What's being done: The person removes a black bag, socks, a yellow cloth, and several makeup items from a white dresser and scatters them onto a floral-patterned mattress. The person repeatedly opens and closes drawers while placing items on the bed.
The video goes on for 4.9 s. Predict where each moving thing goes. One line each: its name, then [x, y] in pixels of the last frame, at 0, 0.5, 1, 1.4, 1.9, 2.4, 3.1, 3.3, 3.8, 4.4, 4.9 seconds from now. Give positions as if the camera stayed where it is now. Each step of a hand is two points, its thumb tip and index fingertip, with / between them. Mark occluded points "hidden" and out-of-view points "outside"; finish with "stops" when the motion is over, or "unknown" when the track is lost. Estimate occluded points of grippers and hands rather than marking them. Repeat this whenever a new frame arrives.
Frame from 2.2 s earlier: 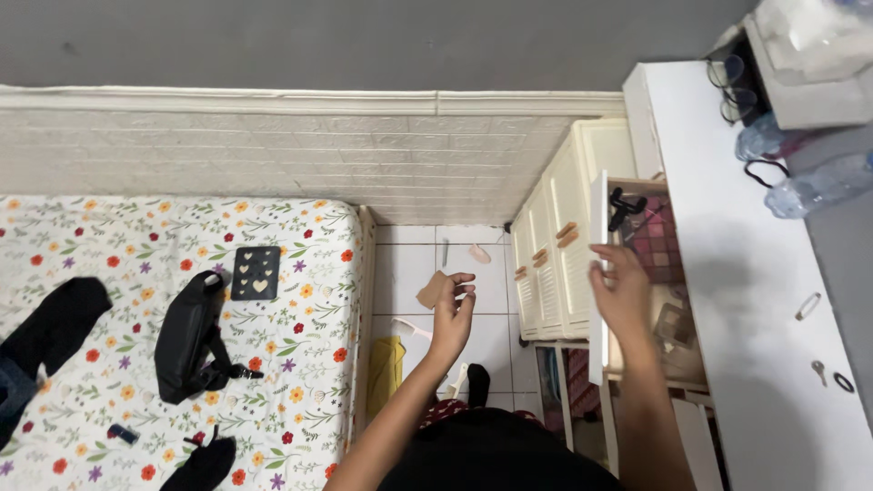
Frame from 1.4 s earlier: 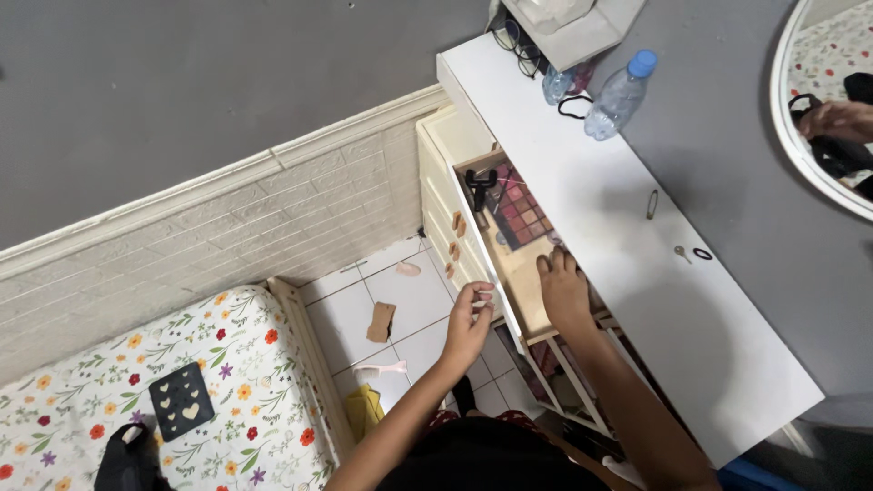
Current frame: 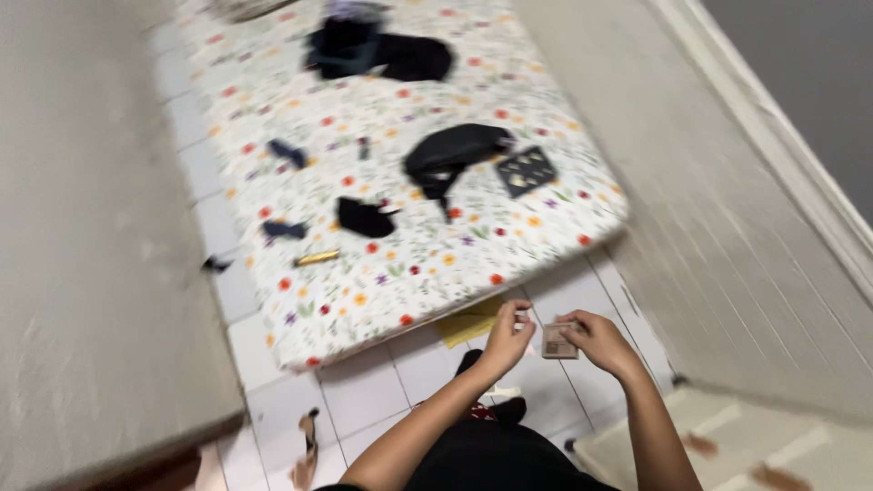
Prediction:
small square beige makeup compact: [559, 341] [325, 119] [362, 124] stops
large pink eyeshadow palette: outside outside outside outside outside outside outside outside [743, 453] [518, 312] [398, 299]
left hand: [531, 326]/[530, 307] [411, 318]/[402, 305] [480, 291]/[475, 277] [585, 328]/[590, 313] [723, 460]/[737, 451] outside outside outside [728, 419]/[719, 383] [499, 327]/[464, 321] [430, 343]/[404, 344]
right hand: [564, 331]/[560, 322] [403, 211]/[401, 178] [522, 273]/[513, 258] [649, 350]/[645, 336] outside outside outside outside outside/[728, 486] [549, 333]/[545, 334] [466, 296]/[464, 293]

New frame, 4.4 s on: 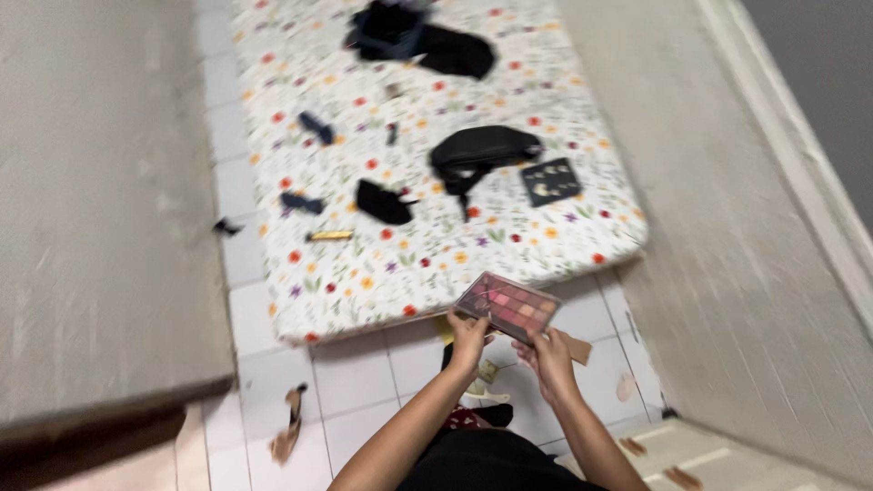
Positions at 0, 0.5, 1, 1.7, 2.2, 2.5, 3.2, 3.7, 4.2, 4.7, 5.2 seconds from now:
large pink eyeshadow palette: [507, 306] [394, 273] [408, 272] stops
medium brown eyeshadow palette: outside outside outside outside outside outside outside outside [707, 443] [525, 311] [413, 285]
left hand: [485, 317]/[452, 305] [415, 320]/[389, 316] [496, 312]/[488, 296] [653, 396]/[662, 377] outside outside outside outside [692, 421]/[694, 400] [511, 307]/[503, 291] [384, 306]/[371, 296]
right hand: [533, 331]/[529, 331] [459, 280]/[457, 277] [547, 326]/[542, 319] [700, 461]/[706, 450] outside outside outside outside [685, 467]/[762, 451] [552, 324]/[547, 320] [430, 280]/[432, 286]

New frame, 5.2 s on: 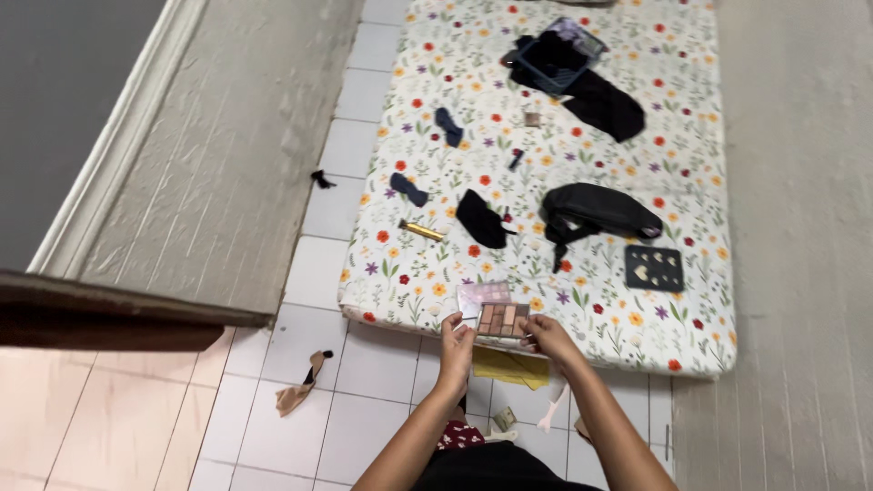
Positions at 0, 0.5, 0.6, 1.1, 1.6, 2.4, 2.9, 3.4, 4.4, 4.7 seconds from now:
medium brown eyeshadow palette: [503, 321] [460, 191] [513, 191] stops
slim beige cosmetic tube: hidden hidden hidden hidden hidden hidden hidden outside [676, 357] [653, 119]
left hand: [473, 331]/[461, 316] [458, 320]/[447, 305] [465, 317]/[455, 303] [543, 319]/[539, 305] [620, 377]/[623, 362] outside outside outside [609, 348]/[612, 336] [567, 308]/[566, 296]
right hand: [522, 322]/[521, 328] [494, 254]/[499, 239] [494, 273]/[494, 263] [578, 344]/[572, 337] [655, 419]/[651, 409] outside outside outside [675, 359]/[683, 351] [624, 282]/[649, 249]

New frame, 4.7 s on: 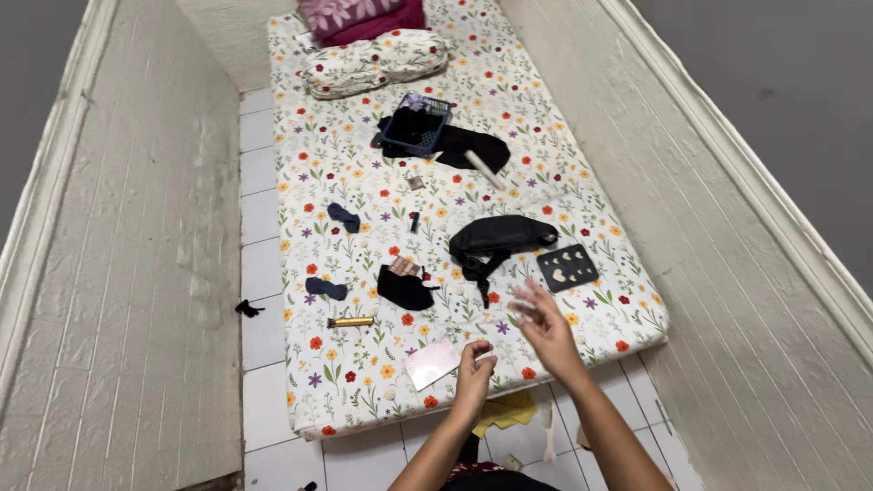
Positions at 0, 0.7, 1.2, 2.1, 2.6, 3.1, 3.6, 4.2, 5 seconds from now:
slim beige cosmetic tube: [484, 169] [394, 167] stops
clear contact lens case: outside outside outside outside outside outside outside [632, 424] [376, 366]
left hand: [494, 358]/[489, 346] [543, 354]/[543, 342] [625, 389]/[629, 376] outside outside outside outside [625, 412]/[626, 394] [458, 375]/[449, 359]
right hand: [519, 321]/[524, 283] [579, 361]/[575, 346] [672, 434]/[674, 417] outside outside outside outside [645, 438]/[650, 423] [470, 401]/[463, 387]

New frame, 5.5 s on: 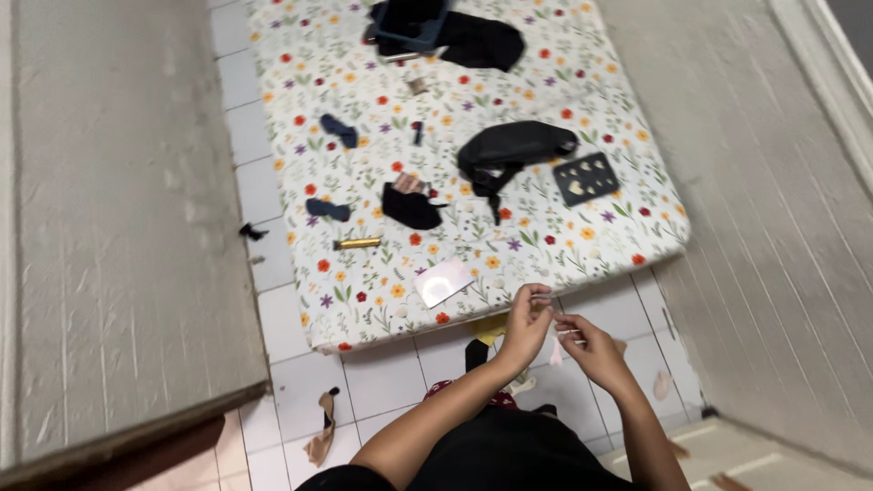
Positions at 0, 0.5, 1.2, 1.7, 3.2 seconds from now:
pink contact lens case: outside outside outside outside [359, 402]
left hand: [550, 311]/[548, 293] [644, 365]/[651, 348] outside outside [453, 357]/[445, 345]
right hand: [561, 338]/[557, 319] [648, 399]/[652, 379] outside outside [454, 382]/[443, 356]

